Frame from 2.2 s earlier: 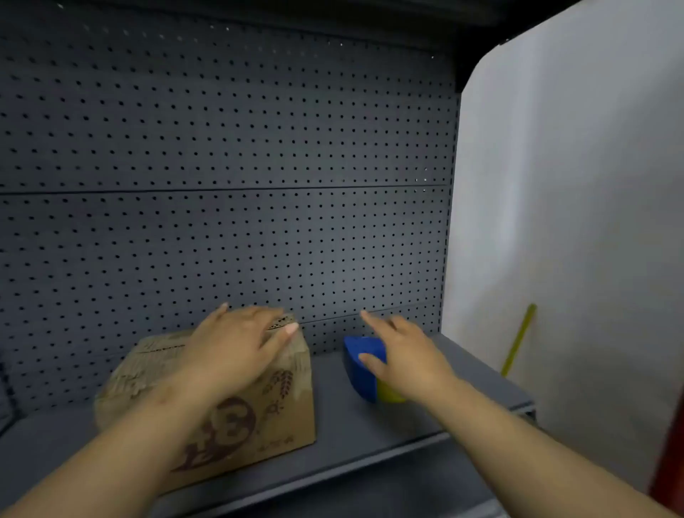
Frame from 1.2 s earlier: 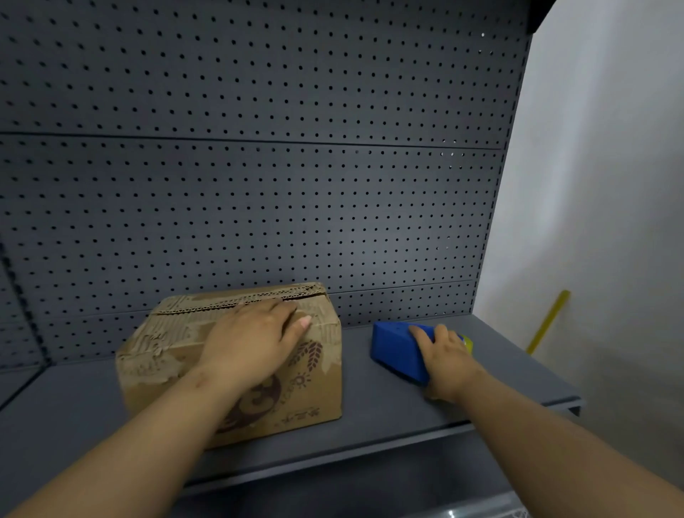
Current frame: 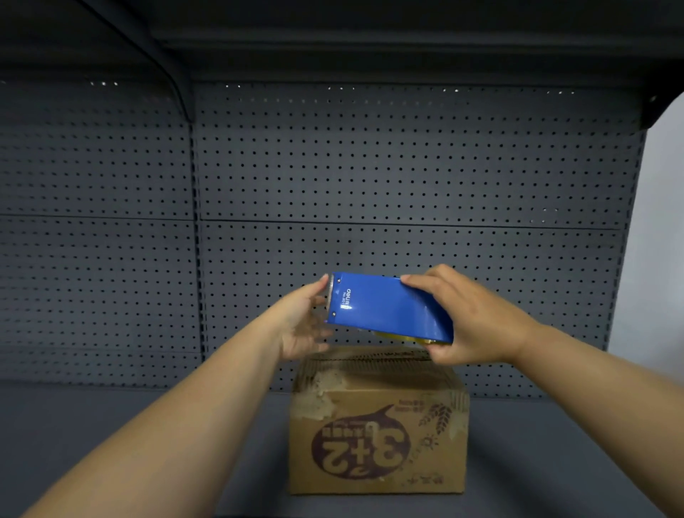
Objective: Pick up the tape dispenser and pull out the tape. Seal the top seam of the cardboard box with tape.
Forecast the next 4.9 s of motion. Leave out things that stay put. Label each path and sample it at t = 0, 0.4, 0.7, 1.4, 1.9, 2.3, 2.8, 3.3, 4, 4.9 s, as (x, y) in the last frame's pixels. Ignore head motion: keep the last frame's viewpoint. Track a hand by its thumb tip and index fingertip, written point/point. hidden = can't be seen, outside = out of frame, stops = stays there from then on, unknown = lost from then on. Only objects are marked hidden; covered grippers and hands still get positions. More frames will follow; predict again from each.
blue tape dispenser with yellowish tape roll: (391, 309) (364, 311) (370, 299) (417, 304) (406, 321) (406, 322) (410, 327) (469, 334) (504, 357) (541, 368)
left hand: (332, 278)/(344, 302) (316, 297)/(319, 298) (314, 291)/(317, 295) (279, 323)/(285, 325) (288, 371)/(288, 368) (307, 337)/(300, 341) (347, 347)/(341, 337) (349, 351)/(340, 339) (361, 343)/(364, 322) (421, 355)/(405, 341)
right hand: (426, 349)/(397, 280) (386, 360)/(363, 283) (400, 335)/(366, 264) (437, 330)/(402, 272) (420, 342)/(383, 293) (415, 336)/(377, 293) (435, 342)/(380, 301) (489, 354)/(436, 303) (523, 375)/(474, 324) (561, 395)/(506, 342)

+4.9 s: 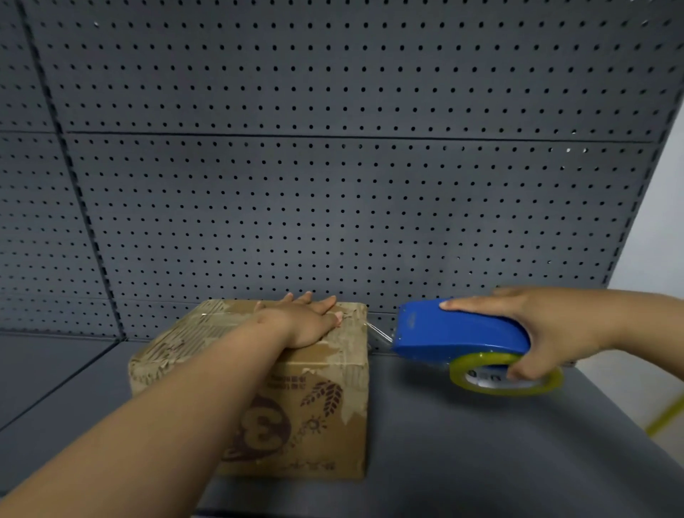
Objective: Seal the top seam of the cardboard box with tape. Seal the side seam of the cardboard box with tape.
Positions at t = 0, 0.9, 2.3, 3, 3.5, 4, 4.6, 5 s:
blue tape dispenser with yellowish tape roll: (473, 344) (462, 333) (225, 197) outside outside outside (1, 369) (1, 377)
left hand: (341, 313)/(333, 293) (340, 314)/(334, 293) (243, 183)/(238, 185) (151, 224)/(136, 235) (181, 256)/(168, 266) (224, 296)/(218, 304) (144, 316)/(217, 296) (164, 320)/(230, 315)
right hand: (502, 377)/(437, 302) (466, 347)/(418, 294) (216, 236)/(235, 138) outside outside outside/(65, 280) outside/(78, 300) outside/(48, 322)

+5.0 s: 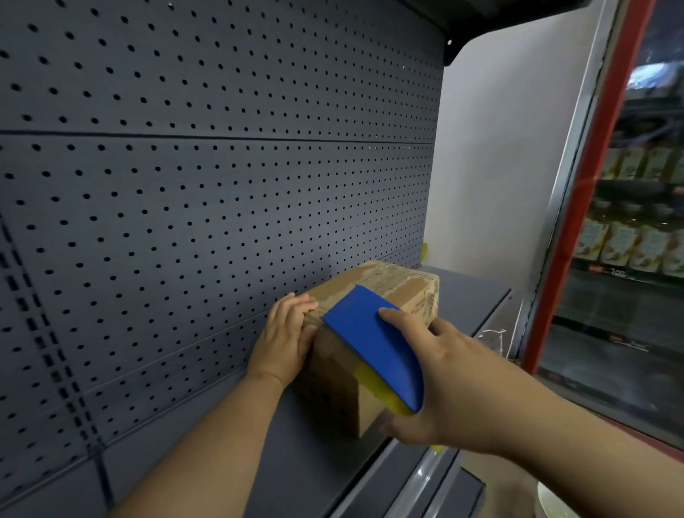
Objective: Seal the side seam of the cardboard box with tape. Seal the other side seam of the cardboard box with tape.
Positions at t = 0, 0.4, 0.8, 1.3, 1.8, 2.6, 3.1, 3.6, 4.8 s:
blue tape dispenser with yellowish tape roll: (383, 355) (471, 414) (467, 435) (466, 429) (480, 436) (487, 321) (456, 272) (448, 223) (476, 238)
left hand: (316, 315)/(314, 303) (322, 321)/(313, 302) (310, 318)/(308, 287) (376, 318)/(373, 304) (380, 322)/(374, 305) (394, 335)/(355, 303) (305, 287)/(278, 292) (374, 202)/(379, 231) (357, 217)/(361, 224)
right hand: (376, 430)/(373, 304) (476, 499)/(459, 351) (455, 477)/(435, 363) (448, 445)/(417, 362) (442, 424)/(409, 362) (474, 331)/(467, 258) (447, 293)/(444, 223) (439, 247)/(449, 184) (474, 242)/(453, 208)

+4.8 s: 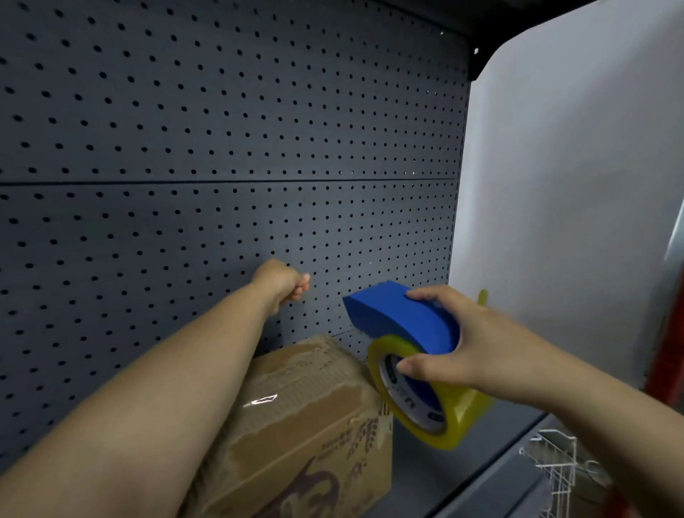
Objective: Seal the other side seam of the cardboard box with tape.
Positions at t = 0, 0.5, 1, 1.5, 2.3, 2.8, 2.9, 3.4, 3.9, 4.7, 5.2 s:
blue tape dispenser with yellowish tape roll: (417, 355) (434, 386) (447, 407) (447, 432) outside outside (528, 517) (542, 507) (543, 460) (541, 460) (538, 464)
left hand: (307, 278)/(305, 289) (310, 335)/(310, 348) (332, 321)/(329, 318) (344, 340)/(339, 346) (352, 338)/(332, 338) (380, 372)/(331, 366) (383, 373)/(333, 366) (382, 373)/(346, 352) (381, 369)/(344, 348) (381, 369)/(343, 348) (380, 367)/(342, 354)
right hand: (396, 370)/(396, 291) (399, 381)/(398, 317) (407, 389)/(408, 330) (418, 455)/(417, 349) outside/(457, 431) (468, 503)/(431, 409) (472, 496)/(433, 407) (478, 476)/(446, 432) (480, 446)/(433, 396) (474, 453)/(442, 410) (466, 457)/(445, 421)

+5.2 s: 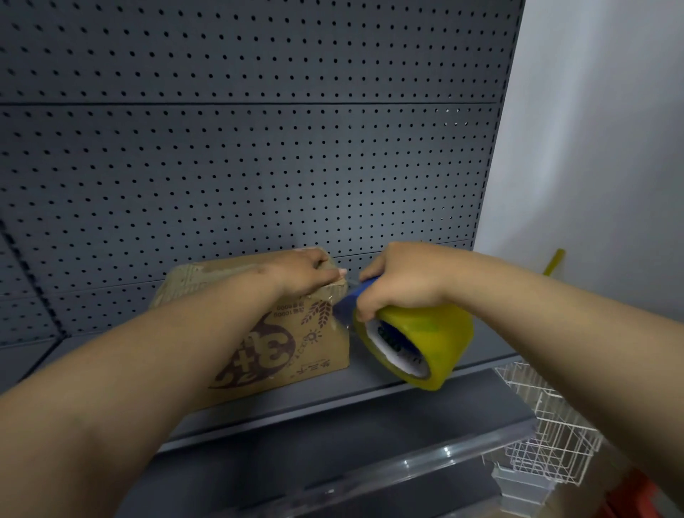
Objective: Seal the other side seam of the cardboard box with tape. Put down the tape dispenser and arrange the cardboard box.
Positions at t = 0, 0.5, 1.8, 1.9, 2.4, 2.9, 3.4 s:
blue tape dispenser with yellowish tape roll: (404, 329) (401, 333) (463, 344) (460, 356) (403, 281) (397, 301) (397, 301)
left hand: (347, 269)/(327, 260) (345, 269)/(325, 259) (346, 270)/(328, 259) (344, 266)/(328, 255) (311, 234)/(305, 244) (154, 259)/(177, 260) (140, 268)/(169, 273)
right hand: (357, 319)/(367, 303) (368, 330)/(360, 300) (425, 358)/(395, 324) (437, 371)/(405, 329) (384, 282)/(388, 250) (361, 234)/(359, 239) (348, 244)/(328, 256)

